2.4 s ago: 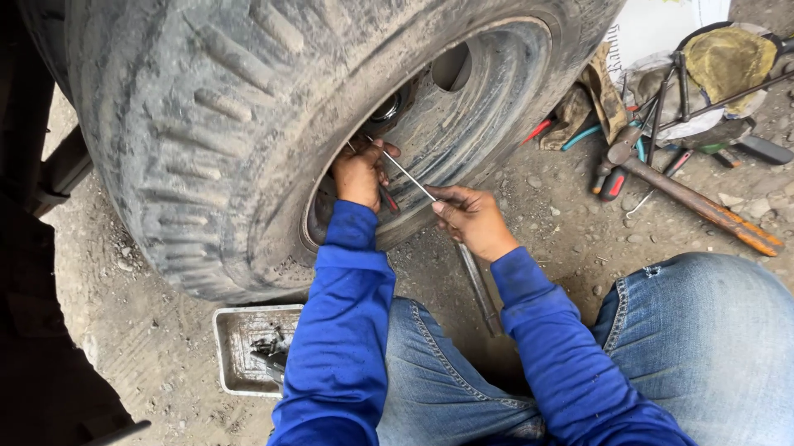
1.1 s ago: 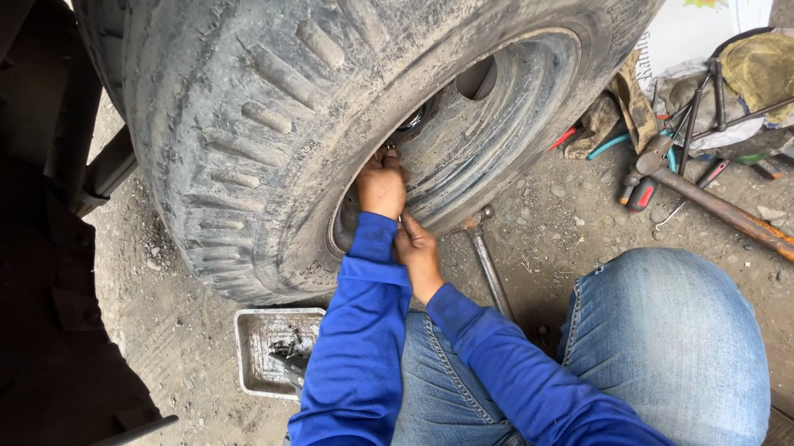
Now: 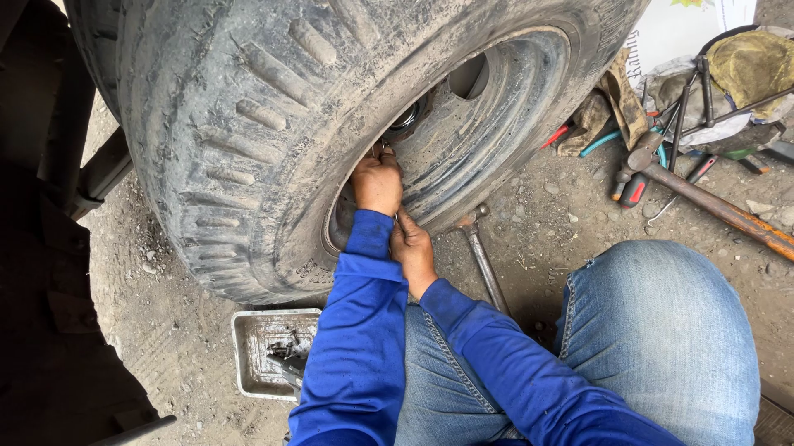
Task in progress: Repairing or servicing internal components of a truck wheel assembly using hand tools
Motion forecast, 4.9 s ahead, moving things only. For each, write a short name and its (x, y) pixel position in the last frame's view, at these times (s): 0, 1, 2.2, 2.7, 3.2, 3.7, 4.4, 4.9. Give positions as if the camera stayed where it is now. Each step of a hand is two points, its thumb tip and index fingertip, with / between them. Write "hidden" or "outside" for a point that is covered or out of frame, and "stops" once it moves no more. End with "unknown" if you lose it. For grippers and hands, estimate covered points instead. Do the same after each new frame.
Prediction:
yellow-and-black handled screwdriver: (399, 216) (414, 198) (404, 217) (395, 226) (395, 226) (408, 208) (437, 181) (459, 165)
red-and-black handled screwdriver: hidden (372, 169) hidden hidden hidden hidden hidden (428, 159)
left hand: (388, 150)/(399, 161) (383, 148)/(396, 151) (382, 143)/(388, 150) (380, 141)/(389, 150) (377, 142)/(384, 149) (383, 139)/(393, 150) (409, 121)/(419, 118) (431, 109)/(437, 114)
right hand: (394, 221)/(392, 202) (419, 208)/(407, 192) (406, 229)/(404, 218) (394, 234)/(393, 222) (396, 231)/(394, 220) (405, 227)/(404, 199) (431, 204)/(436, 173) (464, 188)/(459, 161)

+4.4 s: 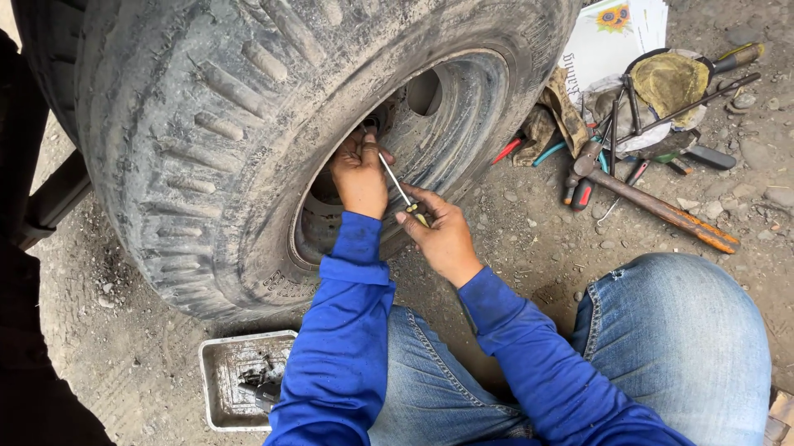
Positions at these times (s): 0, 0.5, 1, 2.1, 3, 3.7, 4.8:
yellow-and-black handled screwdriver: (402, 193) (422, 178) (421, 176) (436, 162) (446, 133) (456, 123) (447, 134)
red-and-black handled screwdriver: hidden (392, 174) (393, 172) (411, 165) (353, 186) (349, 191) (348, 190)
left hand: (373, 139)/(382, 135) (393, 127)/(399, 131) (394, 123)/(394, 129) (392, 117)/(407, 120) (320, 154)/(342, 160) (317, 157)/(336, 163) (319, 154)/(331, 162)
right hand: (398, 216)/(401, 186) (427, 199)/(421, 173) (428, 196)/(421, 172) (448, 178)/(442, 163) (459, 151)/(458, 141) (469, 140)/(476, 104) (471, 149)/(459, 140)

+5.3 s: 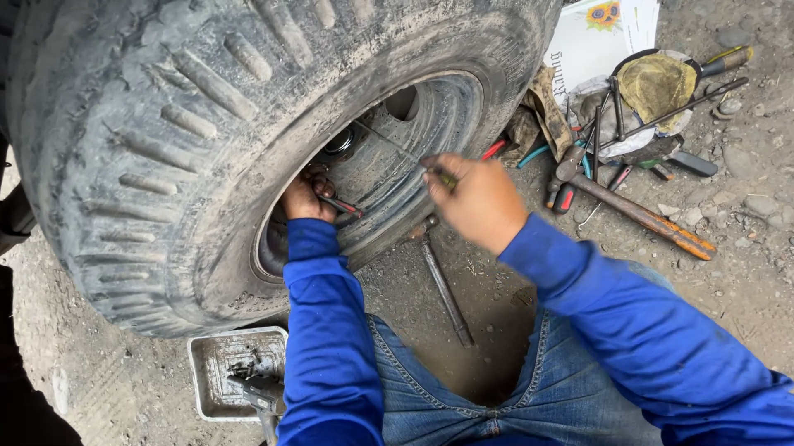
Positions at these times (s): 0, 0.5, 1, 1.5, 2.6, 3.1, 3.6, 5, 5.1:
yellow-and-black handled screwdriver: (413, 159) (425, 117) (411, 151) (413, 153) (433, 120) (429, 150) (426, 157) stops
left hand: (299, 160)/(308, 173) (295, 160)/(305, 172) (297, 152)/(307, 164) (296, 152)/(306, 164) (295, 154)/(305, 167) (294, 151)/(309, 168) (293, 147)/(308, 167) stops
right hand: (429, 183)/(422, 171) (440, 128)/(438, 120) (434, 170)/(425, 159) (438, 173)/(428, 162) (450, 125)/(450, 123) (450, 164)/(441, 160) (443, 167)/(429, 157) stops

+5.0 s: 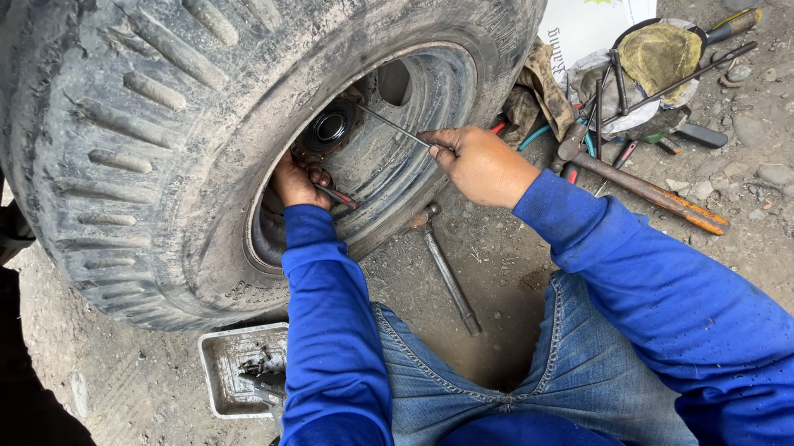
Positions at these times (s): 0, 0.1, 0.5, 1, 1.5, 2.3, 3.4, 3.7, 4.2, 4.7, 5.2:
yellow-and-black handled screwdriver: (417, 139) (418, 139) (411, 138) (417, 110) (416, 136) (396, 153) (422, 124) (416, 146) (407, 153) (425, 129) (413, 143)
right hand: (433, 148)/(419, 142) (433, 146)/(419, 140) (435, 158)/(421, 149) (444, 123)/(436, 122) (435, 152)/(420, 146) (418, 191)/(405, 177) (447, 137)/(439, 138) (434, 164)/(423, 155) (420, 180)/(411, 170) (446, 145)/(438, 143) (430, 170)/(422, 164)

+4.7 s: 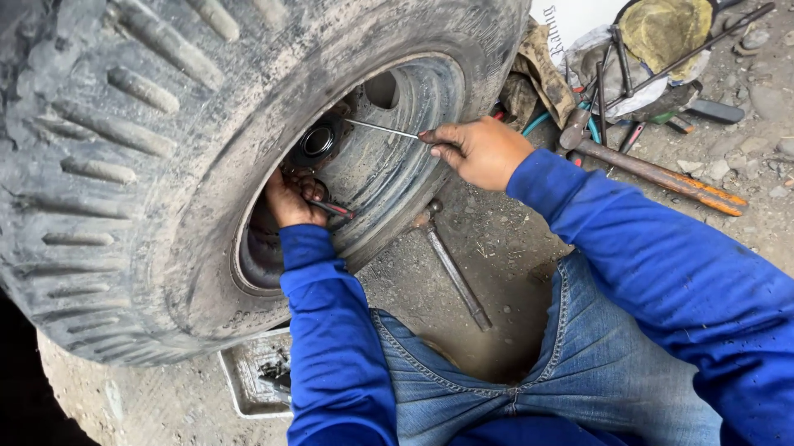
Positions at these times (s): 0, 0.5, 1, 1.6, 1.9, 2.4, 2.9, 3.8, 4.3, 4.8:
yellow-and-black handled screwdriver: (412, 136) (400, 153) (402, 152) (400, 165) (400, 163) (401, 159) (399, 160) (403, 176) (395, 175) (390, 176)
right hand: (435, 151)/(427, 149) (421, 179)/(413, 172) (423, 180)/(411, 164) (414, 184)/(405, 177) (415, 179)/(403, 171) (418, 184)/(410, 182) (417, 184)/(407, 175) (421, 212)/(407, 192) (406, 206)/(394, 188) (403, 205)/(392, 188)

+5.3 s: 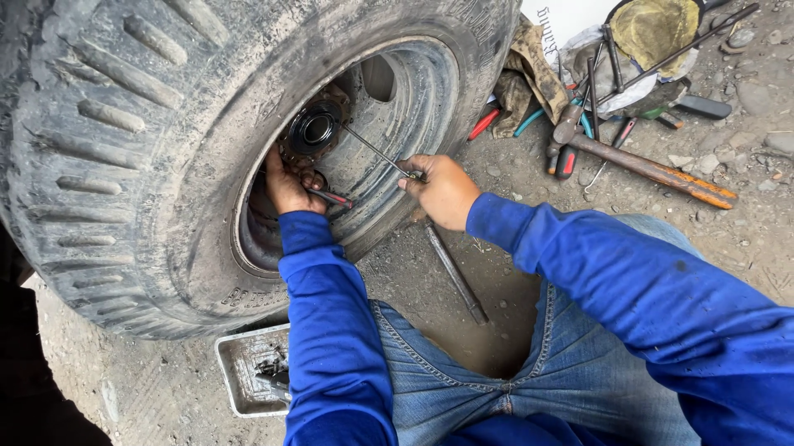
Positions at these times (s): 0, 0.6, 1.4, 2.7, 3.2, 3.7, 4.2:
yellow-and-black handled screwdriver: (390, 162) (404, 158) (404, 158) (410, 161) (403, 147) (395, 157) (406, 148)
red-and-black handled screwdriver: (315, 192) (317, 190) (316, 189) (317, 190) (317, 193) (320, 192) (350, 195)
left hand: (272, 137)/(294, 157) (275, 142)/(294, 162) (273, 141)/(293, 162) (275, 139)/(295, 161) (282, 152)/(297, 164) (290, 163)/(303, 172) (290, 182)/(323, 171)
right hand: (399, 193)/(394, 183) (426, 185)/(435, 188) (421, 166)/(413, 174) (424, 179)/(422, 171) (422, 168)/(417, 161) (411, 184)/(404, 171) (415, 156)/(425, 159)

